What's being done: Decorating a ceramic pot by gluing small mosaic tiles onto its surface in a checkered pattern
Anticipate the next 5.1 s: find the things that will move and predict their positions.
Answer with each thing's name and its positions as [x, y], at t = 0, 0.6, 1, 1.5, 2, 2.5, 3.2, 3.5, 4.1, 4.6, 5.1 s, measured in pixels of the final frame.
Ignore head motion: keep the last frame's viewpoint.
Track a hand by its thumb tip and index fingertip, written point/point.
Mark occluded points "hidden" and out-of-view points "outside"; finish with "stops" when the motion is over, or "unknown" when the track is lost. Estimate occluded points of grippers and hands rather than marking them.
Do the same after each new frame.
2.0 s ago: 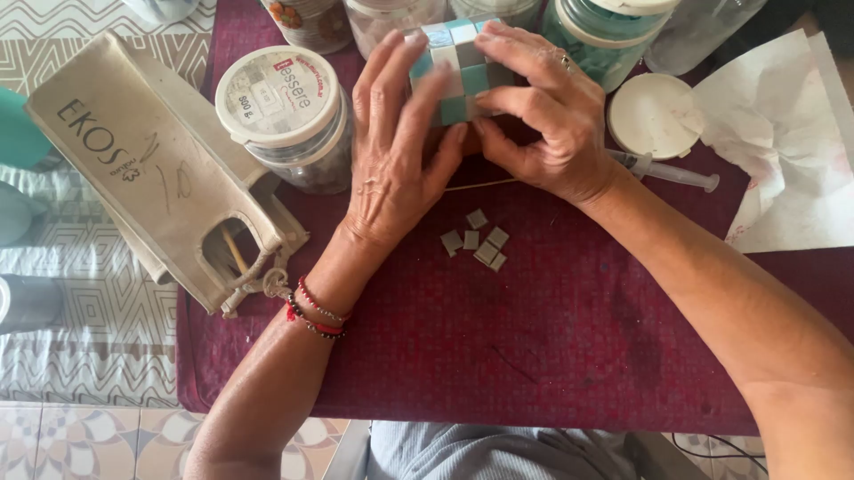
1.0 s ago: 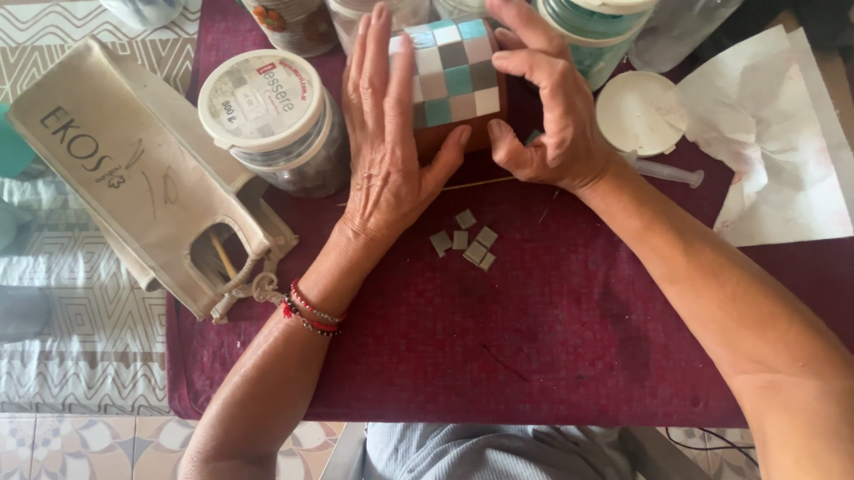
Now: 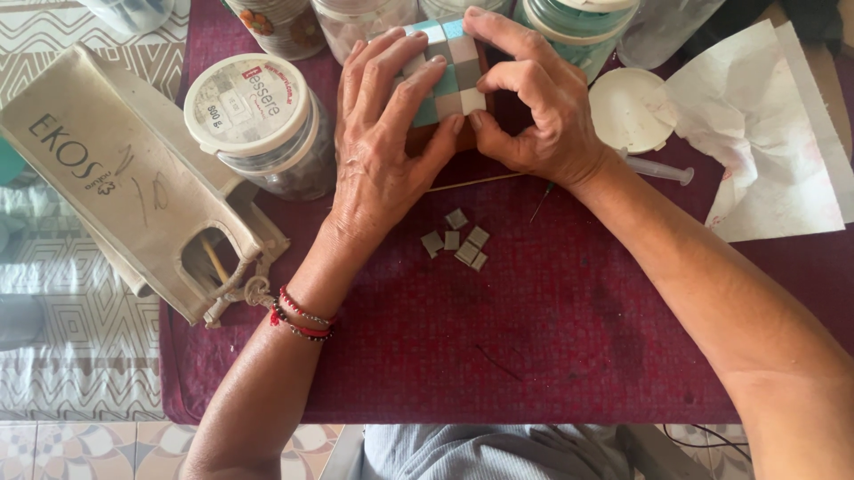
terracotta pot with checkered mosaic tiles: [447, 80] [435, 81] [431, 81] [428, 82] [421, 93] stops
left hand: [454, 106]/[441, 67] [455, 110]/[379, 23] [455, 116]/[393, 29] [456, 115]/[374, 20] [396, 87]/[396, 23] [397, 88]/[395, 29] [419, 118]/[408, 51] [418, 114]/[407, 51] [421, 117]/[387, 36] [424, 120]/[404, 45] [419, 102]/[364, 19]
right hand: [469, 99]/[482, 84] [476, 100]/[477, 42] [446, 59]/[419, 16] [450, 58]/[419, 7] [414, 85]/[401, 17] [411, 80]/[402, 22] [437, 106]/[408, 55] [436, 104]/[408, 54] [438, 104]/[409, 59] [428, 90]/[398, 41] [430, 92]/[402, 46]

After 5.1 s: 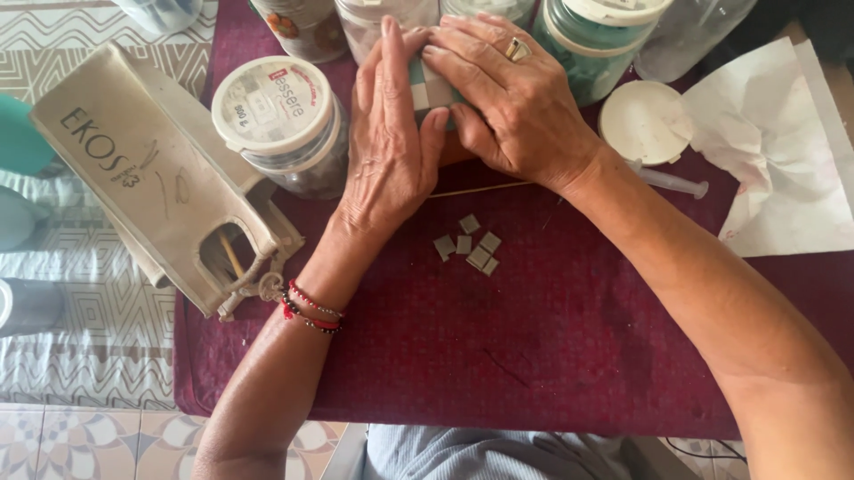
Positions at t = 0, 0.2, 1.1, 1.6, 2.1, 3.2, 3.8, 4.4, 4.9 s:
terracotta pot with checkered mosaic tiles: [444, 93] [446, 89] [444, 41] [438, 39] [441, 39] stops
left hand: [440, 106]/[390, 25] [438, 101]/[388, 25] [462, 94]/[439, 30] [466, 85]/[437, 30] [466, 87]/[438, 32] [445, 93]/[432, 56] [448, 94]/[438, 48] [458, 101]/[437, 54] [461, 101]/[442, 53]
right hand: [452, 98]/[427, 52] [454, 98]/[421, 43] [476, 41]/[444, 24] [479, 38]/[445, 27] [478, 44]/[452, 8] [478, 59]/[445, 47] [475, 53]/[443, 48] [496, 33]/[466, 20] [492, 40]/[460, 40]

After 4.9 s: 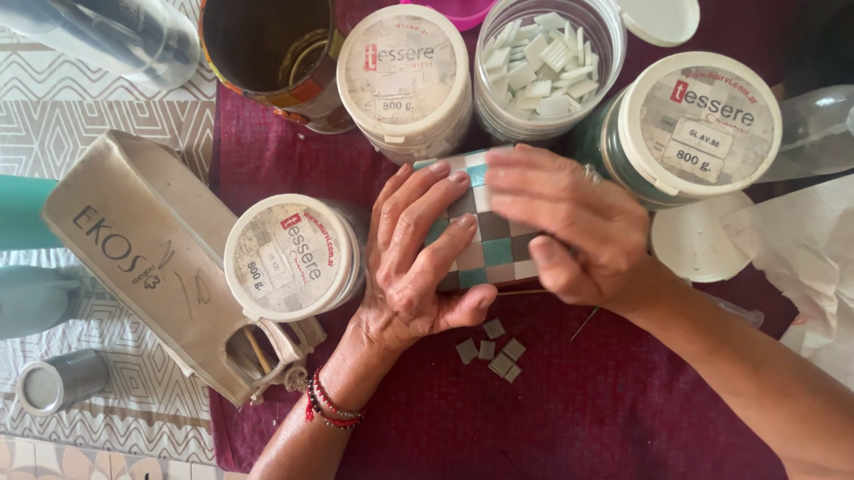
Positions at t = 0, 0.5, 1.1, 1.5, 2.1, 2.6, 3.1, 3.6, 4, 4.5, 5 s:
left hand: [490, 296]/[471, 224] [492, 295]/[474, 224] [482, 299]/[463, 223] [460, 291]/[454, 226] [455, 271]/[454, 229] [462, 272]/[454, 229] [475, 289]/[453, 223] [490, 278]/[454, 222] [491, 278]/[453, 221] [502, 289]/[451, 206] [501, 324]/[455, 199]
right hand: [531, 241]/[493, 210] [527, 224]/[479, 187] [488, 284]/[463, 241] [501, 269]/[478, 250] [486, 280]/[469, 245] [481, 267]/[472, 244] [518, 251]/[472, 237] [495, 260]/[472, 237] [525, 251]/[474, 237] [534, 236]/[501, 192] [522, 234]/[490, 184]

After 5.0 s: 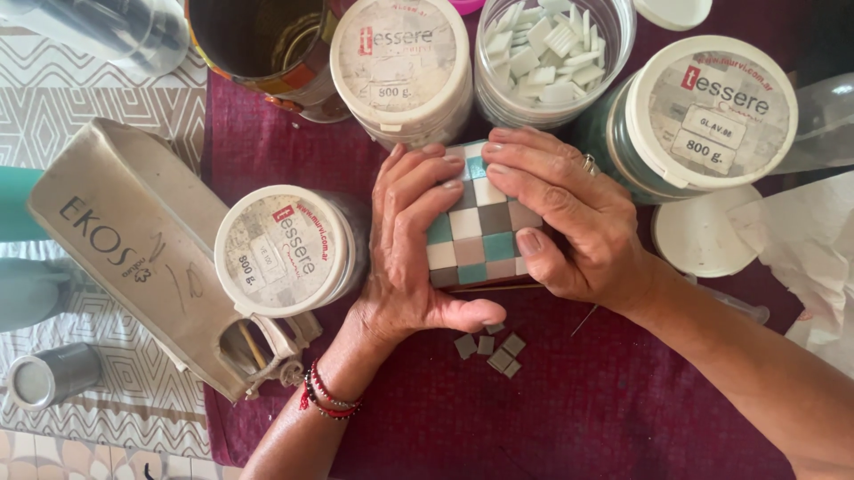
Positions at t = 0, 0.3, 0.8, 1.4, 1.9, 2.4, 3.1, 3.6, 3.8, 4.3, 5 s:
terracotta pot with checkered mosaic tiles: [475, 216] [474, 217] [477, 215] [481, 213] [484, 214] [484, 215] [483, 214] [478, 215] [479, 217] [480, 214] [490, 242]
left hand: [501, 322]/[454, 192] [497, 328]/[452, 188] [489, 346]/[455, 195] [501, 335]/[463, 201] [508, 342]/[436, 191] [506, 332]/[479, 201] [501, 333]/[440, 225] [484, 335]/[456, 185] [488, 331]/[459, 186] [496, 350]/[426, 179] [442, 310]/[397, 235]
right hand: [524, 229]/[491, 176] [535, 234]/[490, 173] [532, 253]/[479, 191] [530, 249]/[480, 194] [548, 242]/[537, 162] [545, 251]/[551, 181] [541, 249]/[539, 164] [515, 246]/[484, 154] [518, 241]/[478, 164] [531, 252]/[499, 152] [562, 229]/[509, 150]

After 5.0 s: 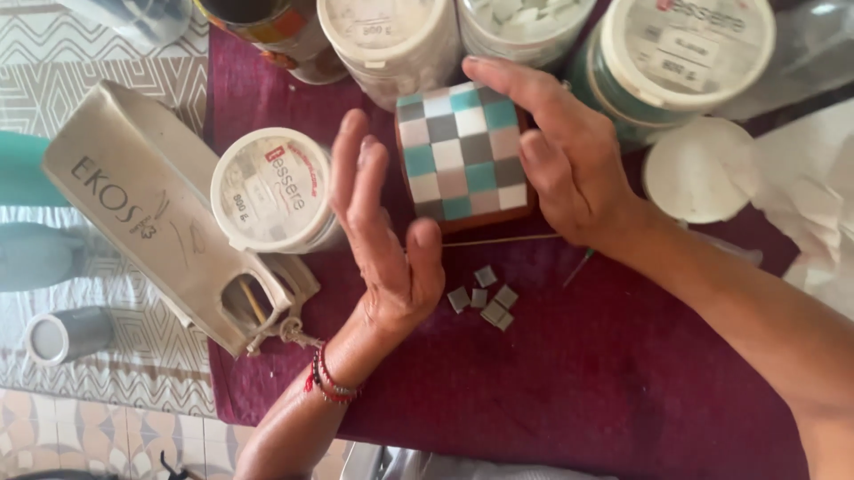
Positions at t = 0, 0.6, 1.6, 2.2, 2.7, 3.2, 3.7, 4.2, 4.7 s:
terracotta pot with checkered mosaic tiles: [464, 157] [474, 182] [494, 281] [492, 298] [527, 290] [537, 301] [533, 294] [499, 245] [503, 247]
left hand: [419, 224]/[374, 151] [394, 123]/[462, 125] [629, 274]/[532, 295] [662, 256]/[540, 310] [749, 309]/[572, 285] outside/[599, 321] [567, 421]/[569, 287] [440, 319]/[484, 192] [434, 241]/[462, 197]
right hand: [529, 132]/[481, 67] [573, 208]/[529, 142] [604, 276]/[512, 223] [651, 280]/[534, 242] [665, 281]/[517, 257] [725, 283]/[518, 239] [719, 354]/[510, 251] [667, 295]/[537, 188] [671, 306]/[546, 198]

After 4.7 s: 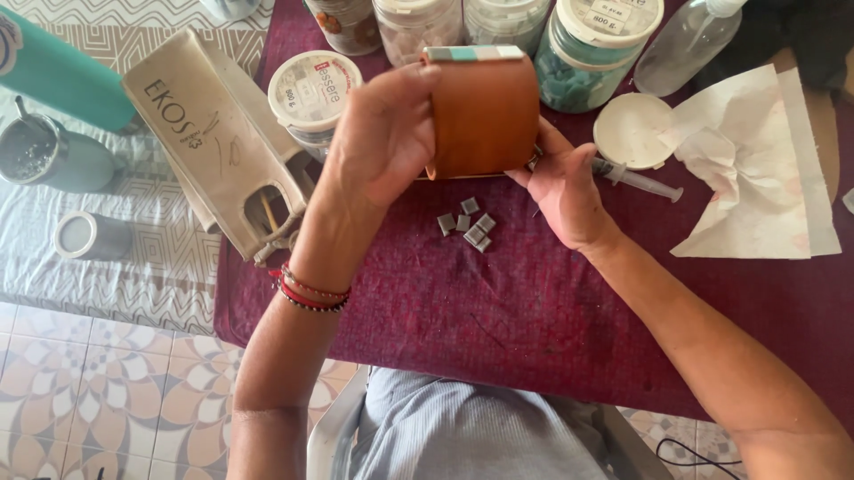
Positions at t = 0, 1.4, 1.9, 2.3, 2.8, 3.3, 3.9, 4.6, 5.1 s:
terracotta pot with checkered mosaic tiles: [480, 112] [470, 118] [466, 113] [455, 99] [447, 102] [440, 101] [439, 103] [442, 105] [431, 95]
left hand: [435, 76]/[455, 65] [458, 186]/[453, 141] [454, 184]/[457, 145] [442, 170]/[440, 146] [437, 178]/[445, 135] [424, 179]/[444, 141] [423, 180]/[441, 154] [423, 182]/[445, 149] [391, 186]/[386, 119]
right hand: [593, 146]/[514, 106] [496, 183]/[515, 97] [483, 148]/[529, 65] [468, 138]/[512, 50] [445, 97]/[433, 52] [443, 81]/[447, 10] [438, 90]/[436, 31] [450, 103]/[444, 27] [460, 91]/[456, 25]

